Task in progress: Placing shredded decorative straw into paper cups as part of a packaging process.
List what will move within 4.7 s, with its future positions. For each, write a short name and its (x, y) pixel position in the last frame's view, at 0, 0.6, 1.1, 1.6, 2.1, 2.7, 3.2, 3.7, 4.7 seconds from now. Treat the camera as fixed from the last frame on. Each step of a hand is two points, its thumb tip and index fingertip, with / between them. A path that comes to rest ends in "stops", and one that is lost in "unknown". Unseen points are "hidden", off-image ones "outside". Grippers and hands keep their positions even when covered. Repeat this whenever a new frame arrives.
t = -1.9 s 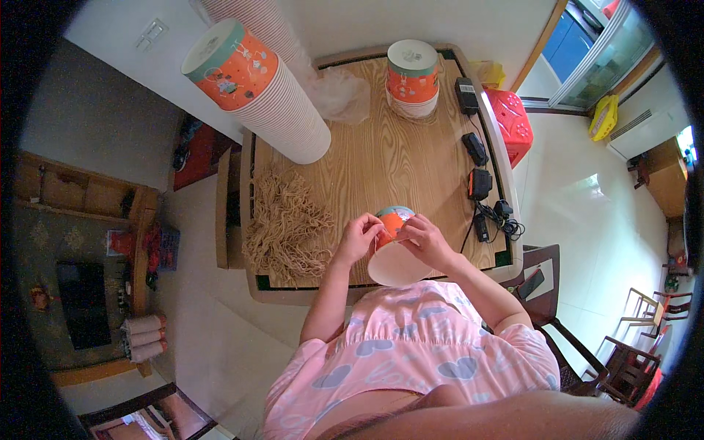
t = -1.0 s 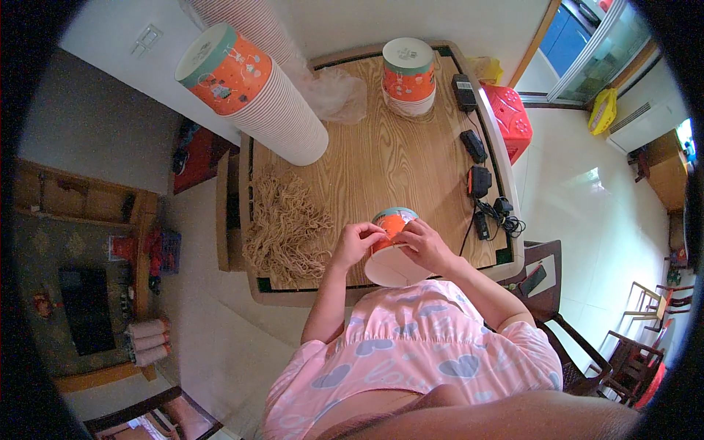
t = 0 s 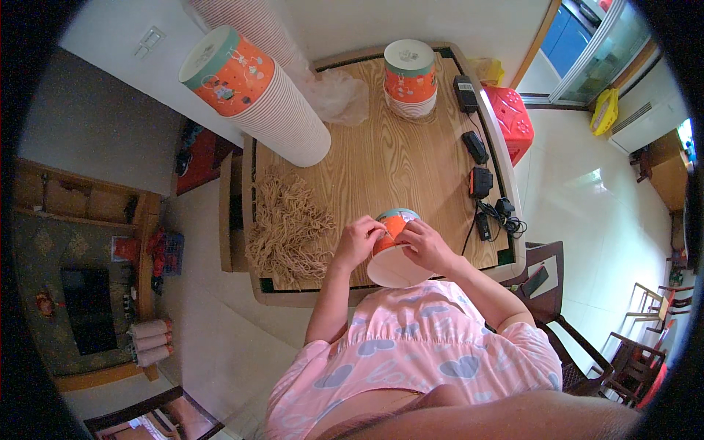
orange and teal paper cup: (397, 247) (391, 229) (392, 243) (379, 231) (384, 218) (401, 229) (398, 213) (390, 198) (421, 39)
strand of tan twine: (388, 233) (392, 213) (392, 213) (384, 233) (409, 211) (394, 222) (409, 189) (400, 195) hidden
left hand: (382, 232)/(382, 229) (374, 220)/(375, 209) (385, 216)/(385, 211) (379, 228)/(378, 221) (344, 217)/(339, 208) (388, 228)/(385, 225) (363, 217)/(362, 204) (351, 213)/(347, 193) (382, 202)/(370, 188)
right hand: (407, 249)/(400, 241) (425, 217)/(423, 203) (400, 229)/(401, 225) (387, 253)/(387, 250) (408, 202)/(407, 212) (394, 222)/(394, 227) (429, 188)/(427, 183) (438, 182)/(431, 159) (461, 33)/(455, 25)

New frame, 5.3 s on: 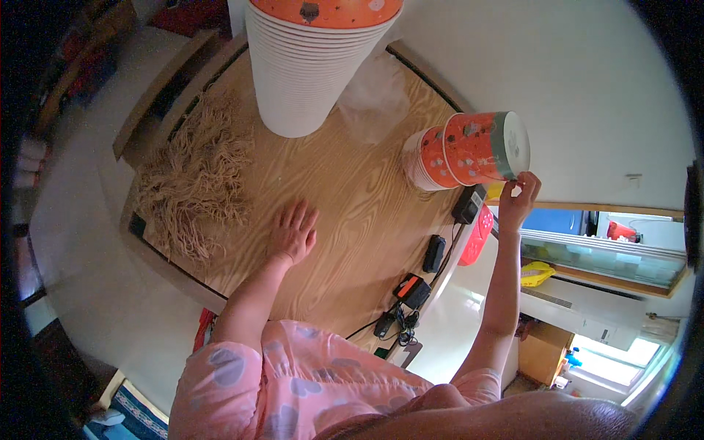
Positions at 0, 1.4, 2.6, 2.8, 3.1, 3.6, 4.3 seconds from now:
orange and teal paper cup: (484, 147) (465, 150) (464, 150) (468, 152) (464, 151) stops
right hand: (512, 183)/(521, 176) (496, 180)/(502, 172) (502, 182)/(500, 176) (504, 182)/(505, 176) (500, 181)/(499, 176) (497, 183)/(497, 175) (476, 181)/(481, 160)

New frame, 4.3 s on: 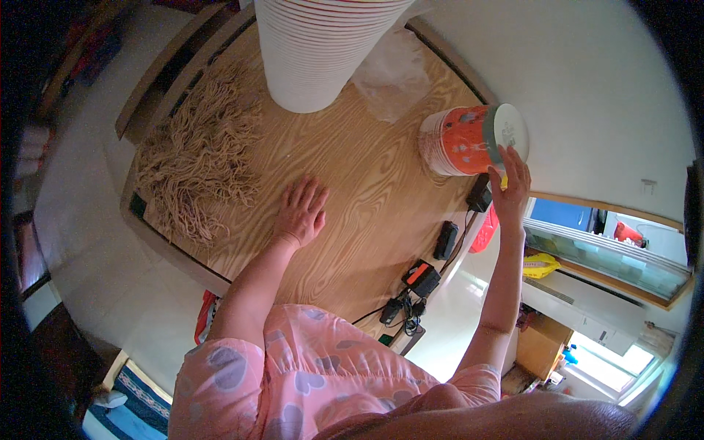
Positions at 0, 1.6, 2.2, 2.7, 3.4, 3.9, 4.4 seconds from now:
orange and teal paper cup: hidden outside (319, 155) (326, 239) (316, 242) stops
strand of tan twine: hidden hidden hidden hidden hidden (201, 165) (294, 294)
left hand: (322, 214)/(326, 189) outside (199, 9)/outside (209, 199)/(209, 197) (195, 149)/(198, 152) (206, 160)/(200, 159) (293, 305)/(291, 300)
right hand: (496, 170)/(503, 148) (450, 8)/(440, 10) (486, 178)/(474, 169) (370, 271)/(359, 267) (380, 295)/(374, 291) (295, 322)/(287, 321) (302, 300)/(292, 287)

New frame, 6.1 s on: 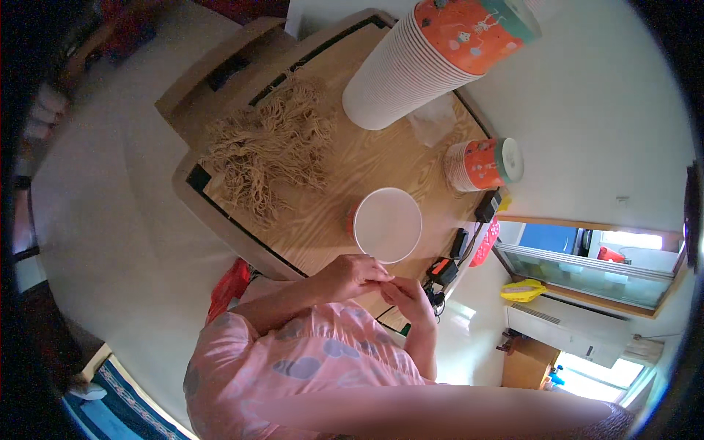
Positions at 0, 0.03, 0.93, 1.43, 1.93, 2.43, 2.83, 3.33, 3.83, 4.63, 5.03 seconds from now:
orange and teal paper cup: (385, 224) (385, 224) (385, 224) (385, 224) (385, 224) (385, 224) (385, 224) (385, 224) (372, 256) (378, 260) (367, 262)
strand of tan twine: (389, 276) (390, 274) (391, 228) (392, 228) (392, 232) (383, 255) (409, 247) (434, 277) (429, 324) (387, 266) (371, 263)
left hand: (380, 289)/(389, 278) (379, 287)/(387, 277) (376, 265)/(375, 261) (374, 261)/(375, 256) (374, 261)/(373, 258) (378, 261)/(376, 259) (356, 225)/(353, 226) (407, 212)/(421, 206) (375, 228)/(378, 220) (384, 264)/(385, 270) (371, 266)/(368, 267)
right hand: (385, 286)/(378, 288) (385, 284)/(378, 288) (477, 157)/(478, 148) (474, 157)/(474, 148) (465, 158)/(464, 153) (386, 268)/(386, 260) (448, 273)/(449, 276) (440, 276)/(440, 279) (435, 325)/(437, 325) (406, 265)/(419, 256) (401, 272)/(413, 263)

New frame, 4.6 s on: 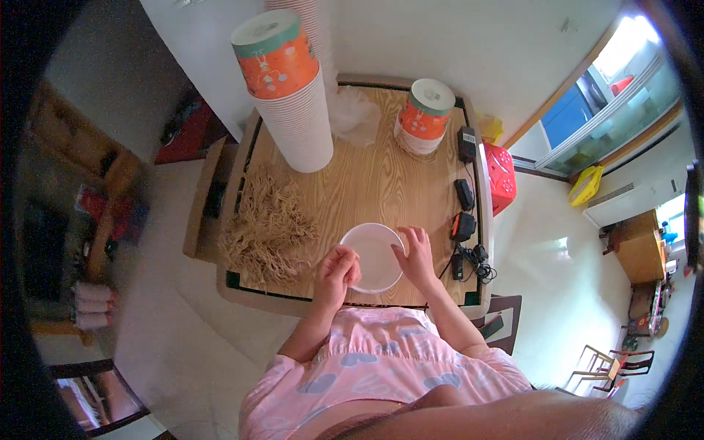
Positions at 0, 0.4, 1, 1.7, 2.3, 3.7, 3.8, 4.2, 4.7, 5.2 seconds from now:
strand of tan twine: (354, 257) (373, 263) (379, 262) (381, 256) (367, 241) (377, 237) (377, 236) (376, 236) (377, 235) (379, 231)
left hand: (350, 257)/(356, 261) (374, 265)/(375, 268) (382, 266)/(377, 267) (378, 256)/(378, 256) (364, 242)/(365, 244) (373, 237)/(372, 239) stops
right hand: (396, 246)/(400, 233) (400, 255)/(404, 242) (385, 260)/(391, 267) (386, 256)/(386, 255) (389, 247)/(385, 236) (387, 243)/(385, 237) (386, 236)/(383, 235) (382, 229)/(375, 231) (380, 226)/(375, 229) (381, 222)/(377, 227)

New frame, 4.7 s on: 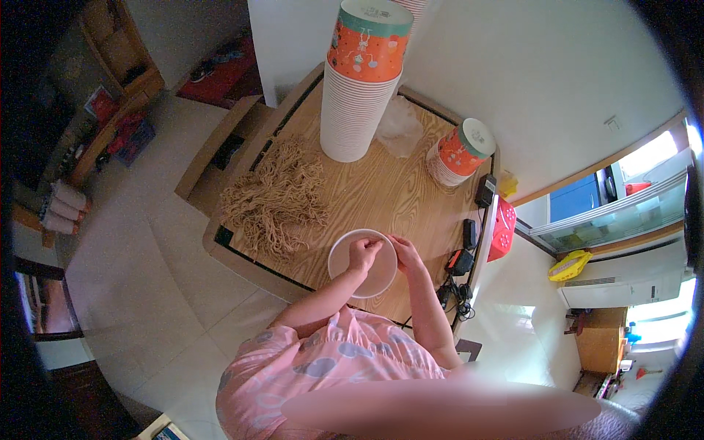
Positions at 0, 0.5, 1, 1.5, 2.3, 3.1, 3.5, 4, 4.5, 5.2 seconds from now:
orange and teal paper cup: (363, 263) (362, 263) (361, 265) (376, 286) stops
right hand: (390, 235)/(384, 236) (392, 232)/(387, 235) (392, 235)/(394, 232) (392, 256)/(394, 249) (386, 246)/(387, 246) (391, 237)/(394, 246) (391, 244)/(388, 243) (393, 238)/(396, 247) (392, 238)/(390, 234) (389, 257)/(390, 250)

